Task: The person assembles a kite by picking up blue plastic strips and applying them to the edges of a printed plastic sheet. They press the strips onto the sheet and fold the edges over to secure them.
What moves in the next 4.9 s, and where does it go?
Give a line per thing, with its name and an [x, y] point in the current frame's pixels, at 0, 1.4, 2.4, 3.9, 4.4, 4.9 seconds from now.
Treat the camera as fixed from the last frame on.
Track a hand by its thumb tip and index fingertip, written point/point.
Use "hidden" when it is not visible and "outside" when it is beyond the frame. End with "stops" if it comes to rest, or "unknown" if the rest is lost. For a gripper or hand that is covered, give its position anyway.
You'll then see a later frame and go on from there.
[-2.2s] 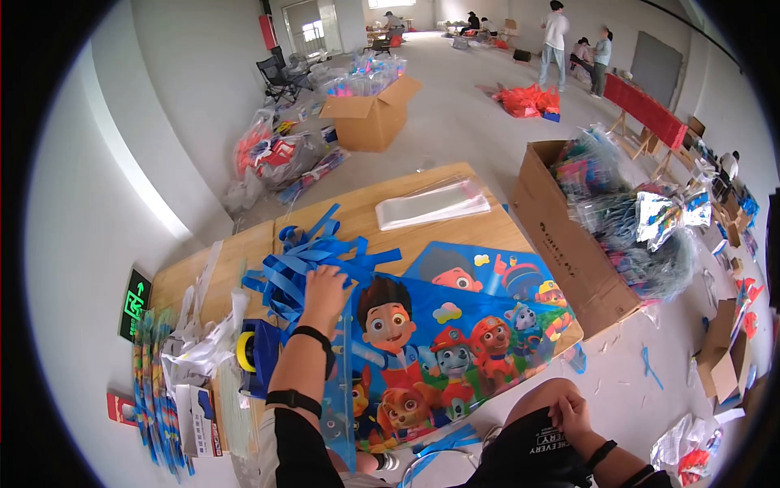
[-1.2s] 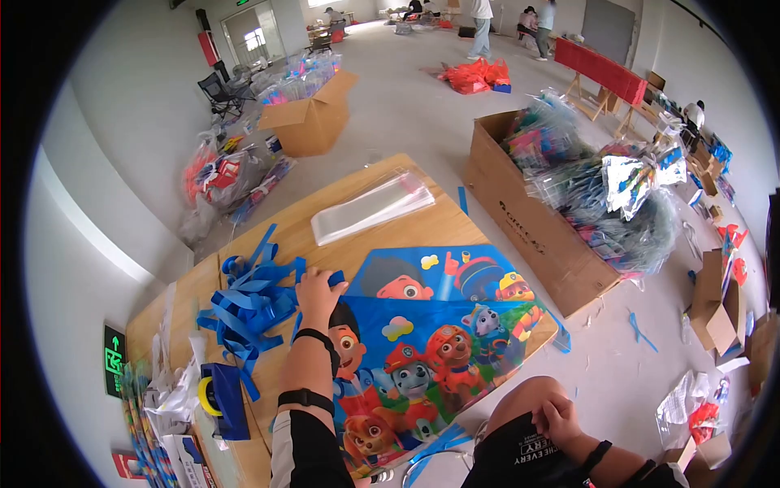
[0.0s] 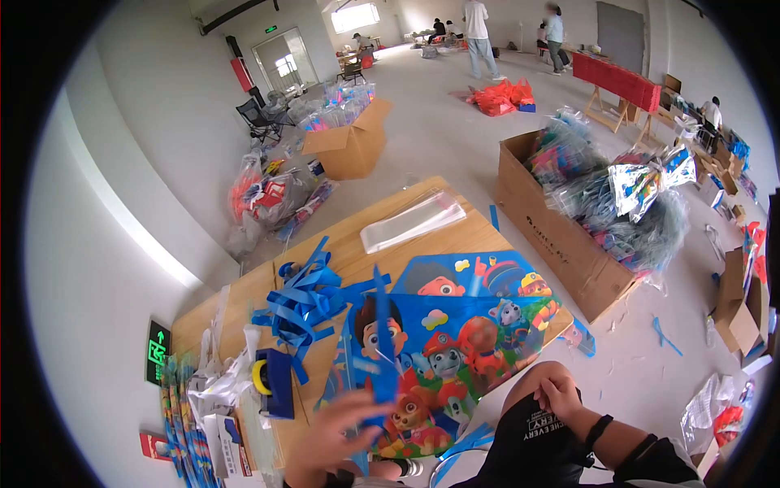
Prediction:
blue plastic strip: [385, 366] outside outside outside outside outside
left hand: [385, 433]/[389, 406] outside outside outside outside outside
right hand: [543, 380]/[539, 392] outside outside outside outside [445, 479]/[441, 478]

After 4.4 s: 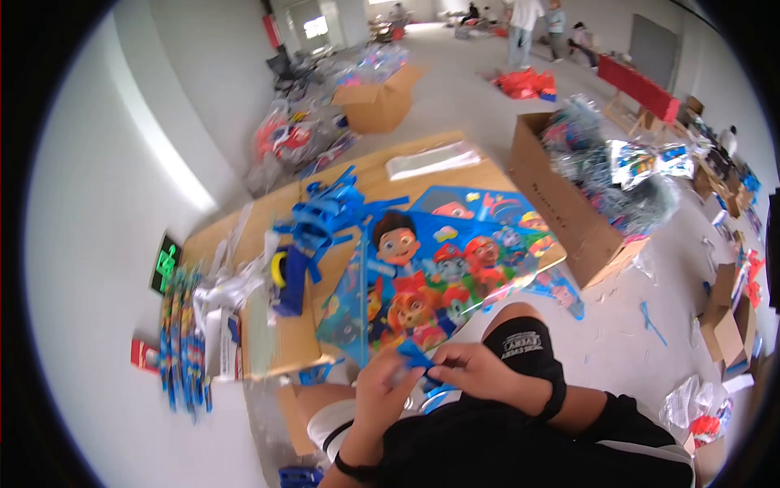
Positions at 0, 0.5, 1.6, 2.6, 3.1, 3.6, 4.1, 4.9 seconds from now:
blue plastic strip: [418, 359] [447, 356] [505, 350] [448, 356] [488, 353] [485, 352] [477, 354] [476, 356]
left hand: [422, 376]/[414, 366] [420, 359]/[419, 352] [324, 265]/[313, 248] [304, 312]/[297, 304] [269, 285]/[278, 297] [270, 282]/[271, 291] [278, 314]/[276, 321] [306, 314]/[304, 307]
right hand: [430, 373]/[432, 373] [454, 336]/[449, 341] [530, 349]/[532, 352] [450, 343]/[454, 339] [500, 352]/[502, 354] [496, 348]/[497, 350] [490, 349]/[493, 350] [487, 359]/[488, 358]

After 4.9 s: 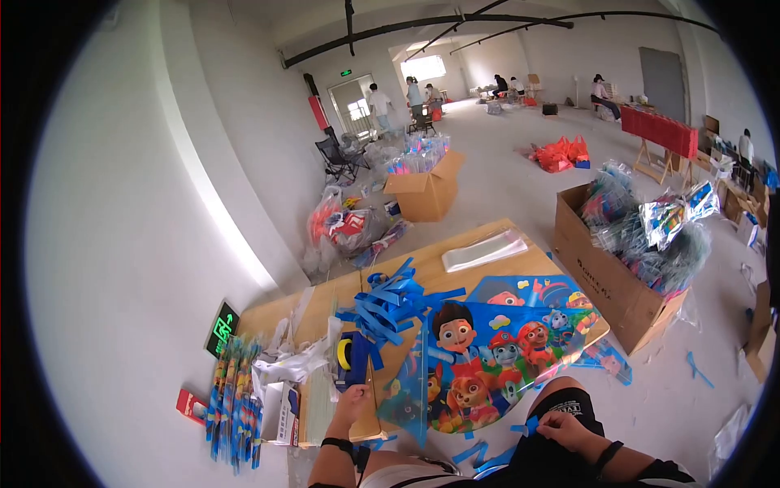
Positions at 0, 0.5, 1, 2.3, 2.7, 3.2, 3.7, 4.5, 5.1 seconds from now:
blue plastic strip: [528, 428] [523, 416] [504, 439] [486, 440] [491, 436] [496, 429] stops
left hand: [370, 395]/[367, 388] [460, 405]/[483, 394] [478, 422]/[474, 416] [480, 434]/[444, 393] [480, 431]/[455, 392] [445, 417]/[477, 414] [452, 421]/[479, 416] [450, 420]/[477, 415] [454, 425]/[478, 421]
right hand: [537, 430]/[538, 429] [527, 419]/[530, 415] [509, 439]/[510, 440] [494, 441]/[496, 436] [498, 435]/[498, 432] [501, 431]/[508, 430] [502, 429]/[508, 429] [502, 432]/[507, 432] [500, 430]/[501, 428]

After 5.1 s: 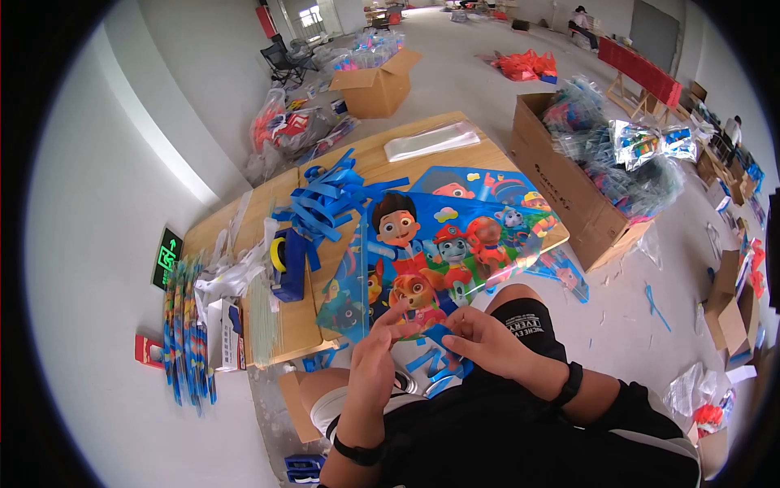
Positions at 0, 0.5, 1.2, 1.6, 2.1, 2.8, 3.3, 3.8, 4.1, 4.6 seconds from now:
blue plastic strip: [441, 339] [443, 344] [524, 292] [545, 246] [549, 236] stops
left hand: [386, 334]/[416, 329] [410, 339]/[398, 314] [505, 266]/[504, 261] [526, 222]/[520, 222] [537, 214]/[531, 213] [540, 214]/[532, 212] [541, 214]/[533, 212] [540, 214]/[532, 213] [537, 212]/[526, 204] [531, 224]/[540, 214]
right hand: [444, 341]/[445, 338] [449, 347]/[456, 350] [529, 302]/[528, 305] [555, 253]/[555, 260] [560, 242]/[559, 253] [559, 243]/[560, 252] unknown

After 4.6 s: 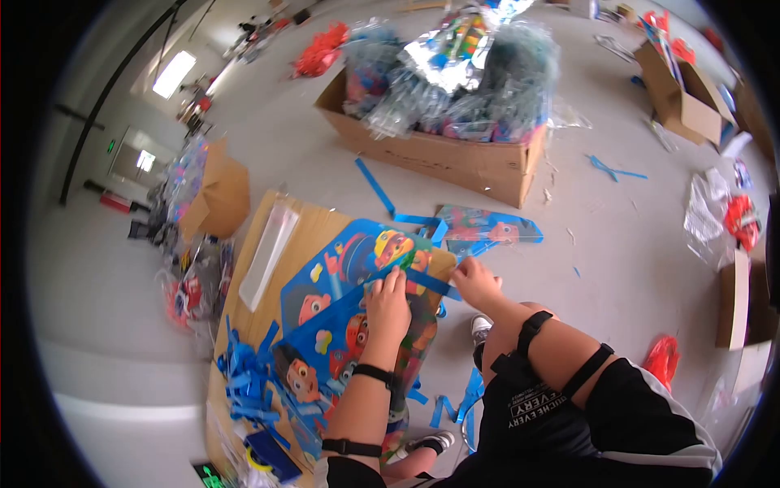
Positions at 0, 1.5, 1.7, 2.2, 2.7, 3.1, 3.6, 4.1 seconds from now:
printed cartoon kite sheet: [347, 368] [350, 336] [346, 339] [336, 348] stops
left hand: [398, 295]/[400, 273] [359, 391]/[336, 378] unknown
right hand: [453, 273]/[461, 273] [477, 355]/[476, 360] [469, 358]/[467, 362] unknown

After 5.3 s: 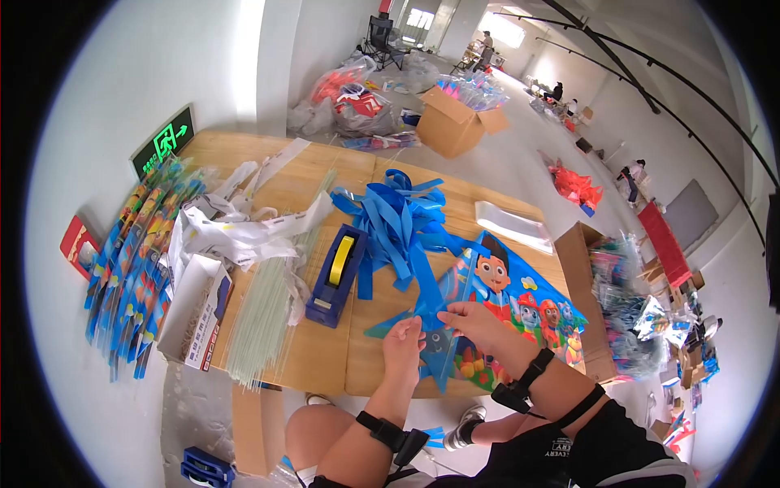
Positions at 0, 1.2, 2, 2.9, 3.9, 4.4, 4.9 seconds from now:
blue plastic strip: [428, 293] [415, 251] [448, 232] [601, 323] [631, 404] [676, 360] [682, 387]
pile of blue plastic strips: [392, 220] [392, 220] [392, 220] [392, 220] [405, 218] [423, 218] [405, 217]
left hand: [419, 319]/[420, 322] [398, 315]/[401, 327] [431, 326]/[445, 329] [443, 319]/[464, 314] [405, 218]/[396, 212] [460, 260]/[463, 246] [407, 270]/[398, 250]
right hand: [438, 316]/[440, 321] [462, 205]/[459, 199] [454, 231]/[445, 233] [664, 373]/[649, 367] [694, 444]/[696, 431] [706, 435]/[697, 442] [695, 433]/[684, 442]

